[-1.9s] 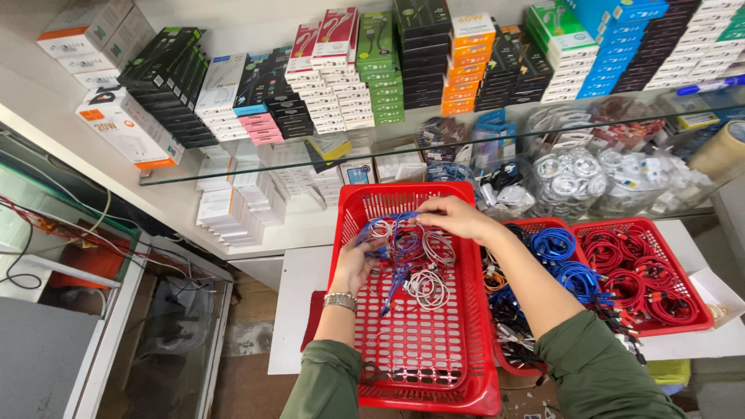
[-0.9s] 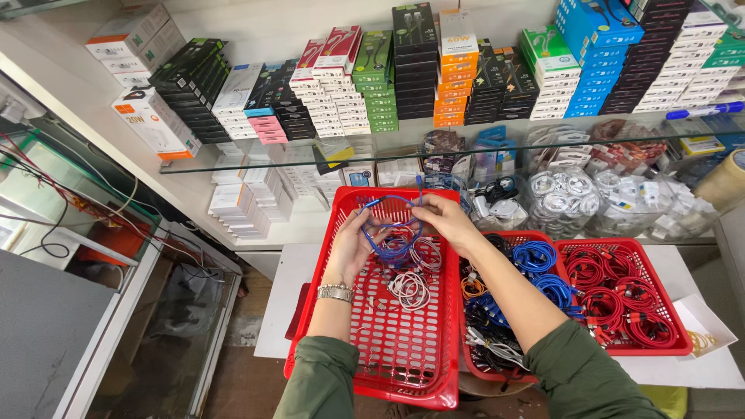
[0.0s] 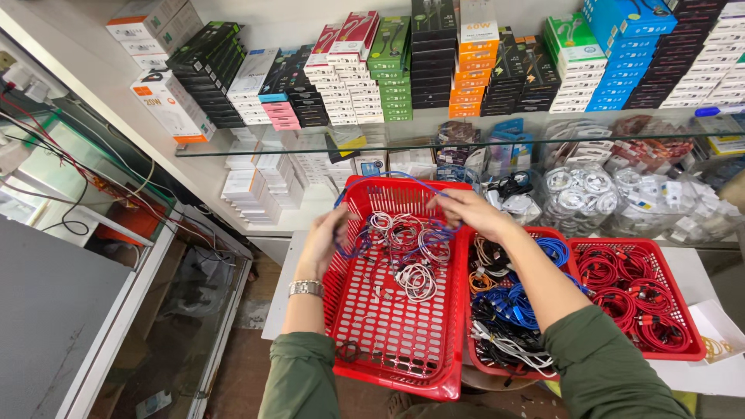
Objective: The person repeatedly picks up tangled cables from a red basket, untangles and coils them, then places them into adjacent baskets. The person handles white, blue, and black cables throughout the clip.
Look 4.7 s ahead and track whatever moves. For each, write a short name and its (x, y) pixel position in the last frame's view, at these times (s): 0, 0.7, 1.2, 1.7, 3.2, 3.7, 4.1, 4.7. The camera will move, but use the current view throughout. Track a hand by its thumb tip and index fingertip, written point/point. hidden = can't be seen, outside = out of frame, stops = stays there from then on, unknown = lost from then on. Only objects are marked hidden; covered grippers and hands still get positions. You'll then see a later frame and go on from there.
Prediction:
blue braided cable: (396, 177) (396, 181) (392, 216) (401, 213) (397, 210) (390, 190) (380, 199) (397, 211)
left hand: (344, 204)/(357, 218) (347, 195)/(354, 196) (360, 193)/(370, 194) (327, 189)/(335, 187) (386, 212)/(389, 222) (397, 182)/(398, 185) (388, 215)/(386, 209) (358, 232)/(354, 241)
right hand: (439, 203)/(431, 215) (453, 205)/(451, 219) (434, 229)/(437, 244) (494, 224)/(497, 240) (419, 199)/(414, 207) (395, 241)/(391, 253) (481, 199)/(477, 196) (530, 174)/(518, 165)

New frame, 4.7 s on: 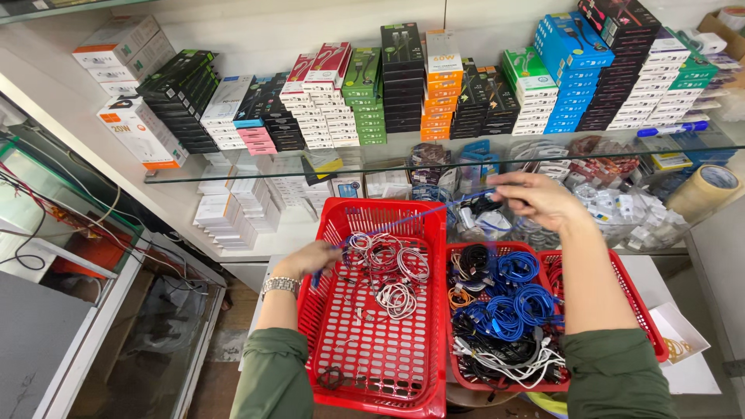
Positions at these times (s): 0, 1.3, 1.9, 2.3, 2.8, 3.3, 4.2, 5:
blue braided cable: (378, 229) (399, 229) (378, 266) (378, 216) (381, 256) (380, 223) (425, 244) (481, 245)
left hand: (341, 252)/(336, 261) (383, 207)/(384, 228) (396, 247)/(383, 265) (358, 191)/(369, 198) (388, 241)/(383, 261) (389, 213)/(391, 221) (425, 245)/(430, 237) (479, 249)/(485, 242)
right hand: (503, 191)/(491, 183) (412, 218)/(407, 218) (417, 233)/(413, 231) (392, 244)/(384, 241) (441, 220)/(431, 215) (397, 254)/(397, 247) (446, 246)/(447, 232) (494, 251)/(499, 242)

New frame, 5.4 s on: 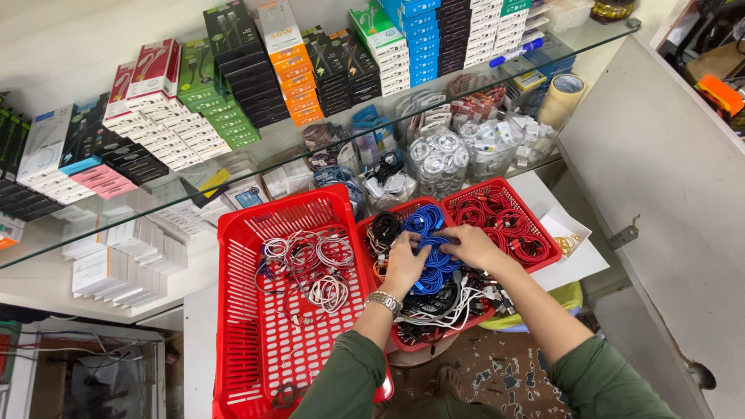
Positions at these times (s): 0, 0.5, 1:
blue braided cable: (426, 229) (407, 234) (424, 226)
left hand: (429, 245)/(418, 237) (374, 245)/(374, 242) (294, 278)/(297, 274)
right hand: (443, 249)/(438, 235) (408, 235)/(403, 220) (328, 297)/(329, 296)

